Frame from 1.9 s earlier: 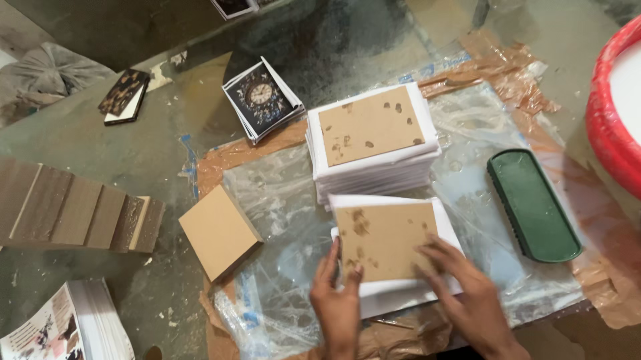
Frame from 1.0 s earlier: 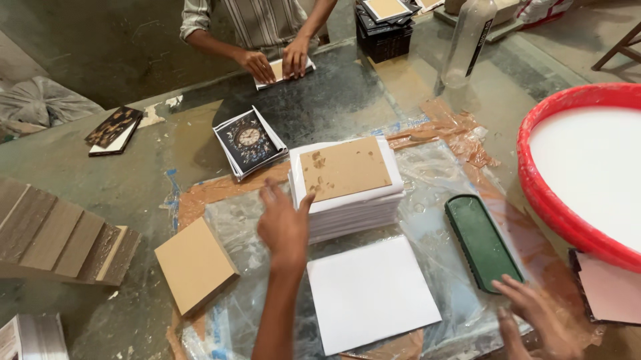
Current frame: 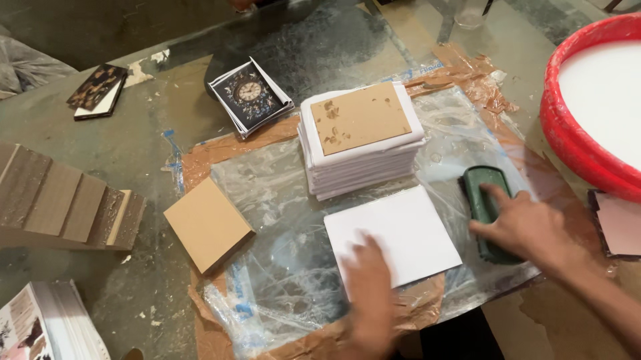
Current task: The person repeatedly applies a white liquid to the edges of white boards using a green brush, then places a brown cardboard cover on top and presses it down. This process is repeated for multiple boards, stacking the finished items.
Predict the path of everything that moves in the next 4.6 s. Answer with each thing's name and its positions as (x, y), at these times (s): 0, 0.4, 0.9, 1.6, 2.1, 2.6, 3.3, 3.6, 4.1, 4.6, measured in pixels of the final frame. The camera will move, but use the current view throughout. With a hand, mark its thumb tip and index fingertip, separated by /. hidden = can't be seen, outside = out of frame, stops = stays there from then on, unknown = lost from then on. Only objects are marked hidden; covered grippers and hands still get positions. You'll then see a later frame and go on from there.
green brush: (493, 213) (315, 260) (495, 189) (503, 195) stops
brown cardboard cover: (207, 224) (207, 224) (210, 216) (352, 217) (388, 244) stops
left hand: (388, 292)/(374, 245) (483, 291)/(452, 258) (239, 228)/(187, 234) (327, 270)/(324, 244) (373, 286)/(373, 259) (355, 258)/(338, 242) (340, 245)/(330, 236) (333, 230)/(327, 232) (330, 227)/(324, 230) (329, 222)/(326, 225)
right hand: (468, 229)/(485, 184) (310, 293)/(309, 240) (478, 215)/(491, 181) (448, 242)/(436, 222) (437, 252)/(425, 224) (414, 243)/(411, 221) (392, 262)/(387, 234) stops

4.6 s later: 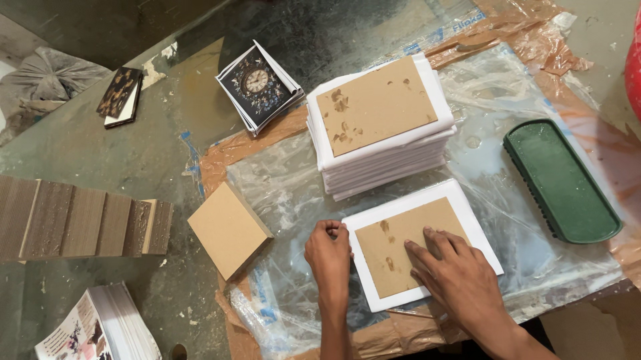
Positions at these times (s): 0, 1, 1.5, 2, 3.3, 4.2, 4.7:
green brush: (562, 181) (562, 181) (562, 181) (562, 181) (562, 181) (562, 181) (392, 234)
brown cardboard cover: (415, 247) (416, 248) (420, 248) (417, 247) (408, 235) (375, 108) (375, 108)
white sheet: (421, 245) (422, 245) (424, 246) (422, 245) (410, 237) (375, 111) (375, 111)
left hand: (342, 225)/(340, 227) (341, 227)/(338, 227) (351, 227)/(347, 230) (354, 238)/(341, 231) (376, 260)/(347, 220) (331, 209)/(299, 178) (381, 291)/(352, 234)
right hand: (415, 272)/(409, 240) (416, 273)/(411, 240) (418, 273)/(411, 241) (417, 272)/(411, 241) (444, 267)/(437, 239) (553, 243)/(564, 213) (386, 268)/(392, 221)

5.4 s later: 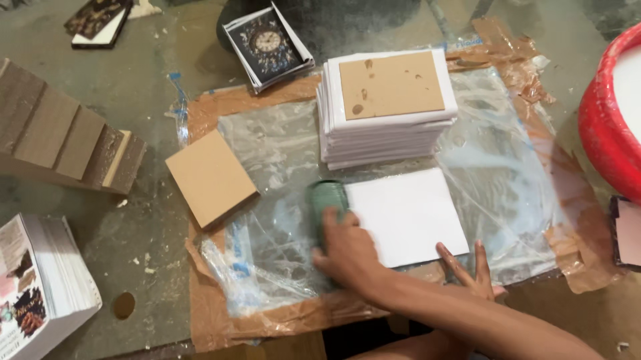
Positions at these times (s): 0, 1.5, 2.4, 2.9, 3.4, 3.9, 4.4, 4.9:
green brush: (332, 228) (526, 183) stops
brown cardboard cover: (210, 178) (394, 215) (396, 219) (398, 219) (400, 216) (404, 217) (402, 217) (418, 164)
white sheet: (404, 218) (404, 218) (404, 218) (404, 218) (404, 218) (432, 198) (424, 205) (434, 157)
left hand: (497, 280)/(471, 236) (363, 257)/(375, 226) (362, 263)/(378, 229) (365, 240)/(369, 214) (363, 207)/(339, 187) (364, 208)/(343, 195) (351, 204)/(344, 202) (379, 186)/(353, 143)
right hand: (319, 252)/(338, 207) (456, 233)/(454, 219) (444, 231)/(444, 210) (448, 230)/(445, 214) (408, 229)/(404, 200) (409, 228)/(405, 201) (408, 228)/(407, 199) (465, 211)/(467, 188)

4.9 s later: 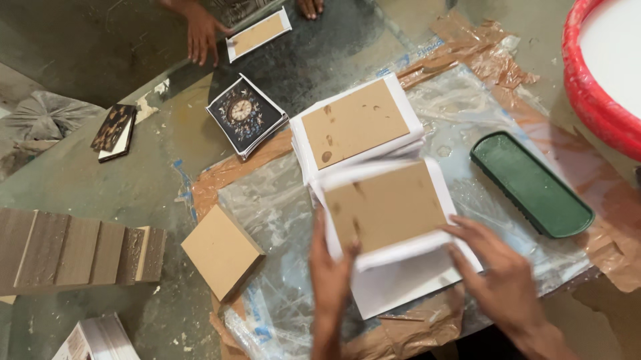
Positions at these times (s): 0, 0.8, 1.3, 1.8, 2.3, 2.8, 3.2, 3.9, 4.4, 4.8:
green brush: (532, 184) (514, 180) (473, 234) (319, 290) (517, 179) (528, 184) stops
brown cardboard cover: (387, 208) (345, 127) stops
white sheet: (387, 212) (349, 129) stops
brown cardboard cover: (221, 252) (221, 252) (221, 252) (221, 252) (210, 250) (211, 242) (206, 242) (213, 242) (240, 238) (396, 253)
left hand: (356, 237)/(319, 200) (370, 303)/(336, 242) (357, 305)/(344, 261) (519, 320)/(492, 273) (240, 262)/(191, 274) (244, 247)/(226, 272) (218, 254)/(215, 269) (251, 235)/(216, 246) (238, 292)/(230, 275) (370, 308)/(376, 274)
right hand: (448, 249)/(444, 224) (500, 204)/(516, 166) (450, 253)/(458, 201) (311, 318)/(313, 265) (502, 209)/(511, 178) (453, 272)/(444, 241) (446, 290)/(435, 260) (438, 300)/(424, 271) (475, 297)/(459, 276) (440, 259)/(435, 228)

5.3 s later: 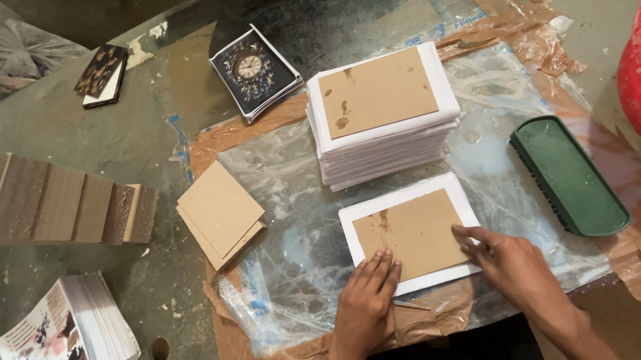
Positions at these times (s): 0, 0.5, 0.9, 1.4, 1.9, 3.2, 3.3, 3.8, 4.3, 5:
green brush: (570, 176) (570, 176) (570, 176) (570, 176) (570, 176) (570, 176) (570, 176) (570, 176) (584, 174) (473, 222)
brown cardboard cover: (412, 237) (414, 240) (415, 239) (420, 239) (421, 240) (418, 246) (418, 242) (376, 91) (382, 97) (382, 97)
white sheet: (412, 236) (412, 236) (412, 236) (425, 238) (425, 239) (418, 243) (419, 240) (378, 95) (382, 100) (382, 100)
left hand: (388, 294)/(395, 263) (376, 238)/(341, 215) (375, 238)/(340, 215) (376, 238)/(344, 220) (375, 239)/(344, 224) (380, 251)/(365, 232) (394, 267)/(371, 224) (344, 111)/(335, 85) (362, 247)/(348, 187) (381, 287)/(365, 230)
right hand: (468, 250)/(459, 226) (420, 257)/(414, 227) (420, 256)/(414, 227) (422, 256)/(417, 226) (422, 256)/(417, 227) (422, 258)/(418, 229) (422, 252)/(421, 227) (535, 250)/(528, 225) (569, 205)/(594, 162) (454, 252)/(465, 189)

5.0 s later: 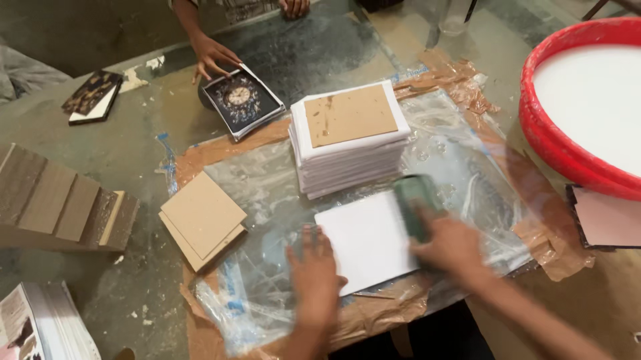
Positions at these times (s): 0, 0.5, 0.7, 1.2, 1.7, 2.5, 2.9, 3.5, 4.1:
green brush: (423, 220) (290, 269) (476, 184) (498, 185) stops
brown cardboard cover: (203, 213) (203, 213) (203, 213) (268, 176) (376, 241) (379, 237) stops
left hand: (350, 280)/(336, 229) (473, 303)/(456, 267) (338, 278)/(313, 258) (250, 227)/(247, 206) (359, 288)/(363, 258) (342, 232)/(317, 216) (338, 235)/(319, 228) (348, 299)/(348, 282) (340, 294)/(343, 288)
right hand: (409, 244)/(415, 191) (294, 302)/(297, 246) (452, 208)/(475, 178) (426, 229)/(426, 200) (425, 251)/(416, 230) (386, 252)/(380, 225) stops

